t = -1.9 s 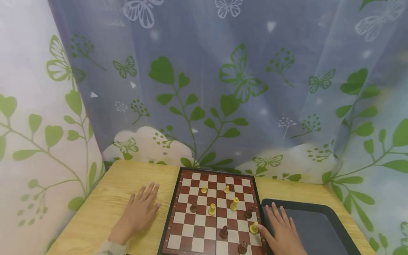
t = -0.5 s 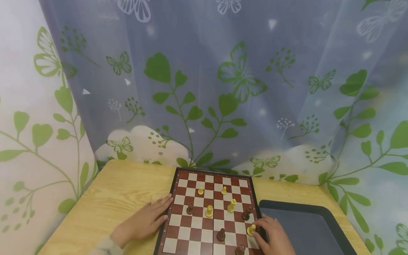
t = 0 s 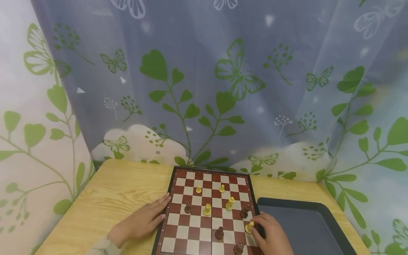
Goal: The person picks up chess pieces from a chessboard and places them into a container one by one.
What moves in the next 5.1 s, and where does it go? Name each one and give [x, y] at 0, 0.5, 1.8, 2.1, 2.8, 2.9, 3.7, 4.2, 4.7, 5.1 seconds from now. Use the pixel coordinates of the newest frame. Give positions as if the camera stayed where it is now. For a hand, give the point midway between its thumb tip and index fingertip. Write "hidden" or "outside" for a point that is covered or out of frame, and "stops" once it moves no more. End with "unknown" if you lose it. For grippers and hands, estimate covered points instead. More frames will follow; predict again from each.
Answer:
yellow chess bishop: [249, 227] [250, 227] [263, 222] [273, 222] [280, 226] [281, 227] [285, 226] [288, 227] [291, 225] [292, 223]
right hand: [247, 222] [247, 221] [261, 213] [271, 213] [278, 218] [279, 218] [282, 217] [283, 218] [287, 217] [289, 214]

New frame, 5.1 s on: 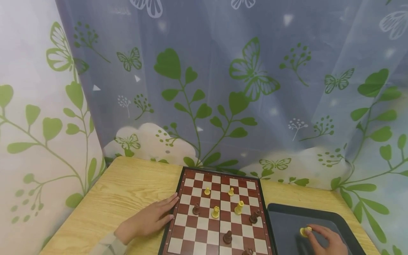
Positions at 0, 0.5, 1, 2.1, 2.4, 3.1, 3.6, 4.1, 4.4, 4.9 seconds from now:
right hand: [301, 222] [302, 221] [303, 221] [300, 214] [295, 214] [265, 228] [241, 241] stops

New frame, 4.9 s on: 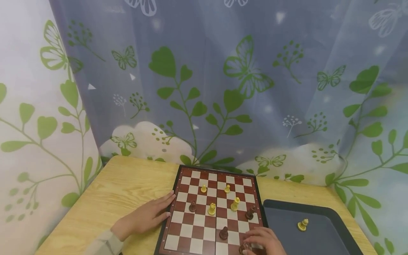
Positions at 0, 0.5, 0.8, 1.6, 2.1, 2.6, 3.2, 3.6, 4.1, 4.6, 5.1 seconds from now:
dark brown chess piece: [244, 249] [244, 247] [251, 244] [270, 238] [277, 239] [285, 240] [291, 240] [295, 239] [301, 241] [308, 241] [311, 242]
right hand: [240, 239] [240, 235] [248, 235] [265, 230] [272, 230] [281, 231] [288, 230] [291, 229] [295, 230] [302, 231] [307, 231]

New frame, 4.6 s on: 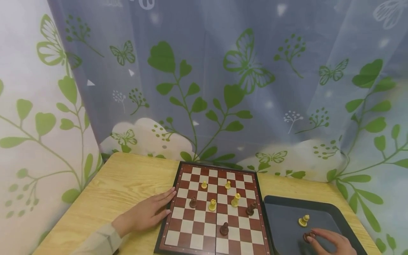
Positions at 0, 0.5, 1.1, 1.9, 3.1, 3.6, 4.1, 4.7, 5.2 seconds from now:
dark brown chess piece: [309, 237] [312, 237] [315, 239] [320, 237] hidden [321, 233] stops
right hand: [303, 227] [307, 227] [309, 228] [312, 227] unknown

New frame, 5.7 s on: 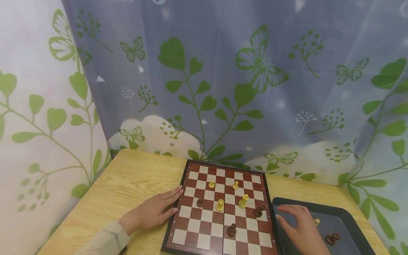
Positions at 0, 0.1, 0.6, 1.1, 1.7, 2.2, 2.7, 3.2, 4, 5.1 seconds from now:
tall dark brown chess piece: [259, 210] [259, 210] [259, 210] [259, 211] [259, 211] [259, 210] [263, 206] [268, 211] [279, 217] [297, 224]
right hand: [272, 209] [269, 207] [259, 203] [257, 203] [256, 204] [257, 204] [261, 200] [266, 205] [276, 210] [292, 217]

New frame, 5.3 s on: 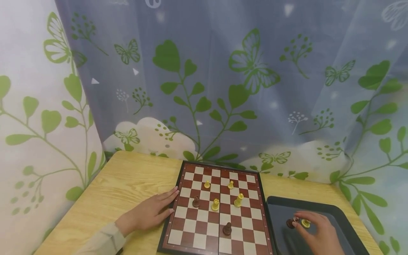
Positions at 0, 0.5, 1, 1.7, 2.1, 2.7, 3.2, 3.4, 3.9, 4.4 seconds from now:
tall dark brown chess piece: [292, 222] [297, 225] [301, 227] [306, 229] [309, 230] [309, 230] [313, 231] stops
right hand: [288, 215] [292, 218] [296, 219] [302, 221] [304, 221] [305, 221] [307, 223] stops

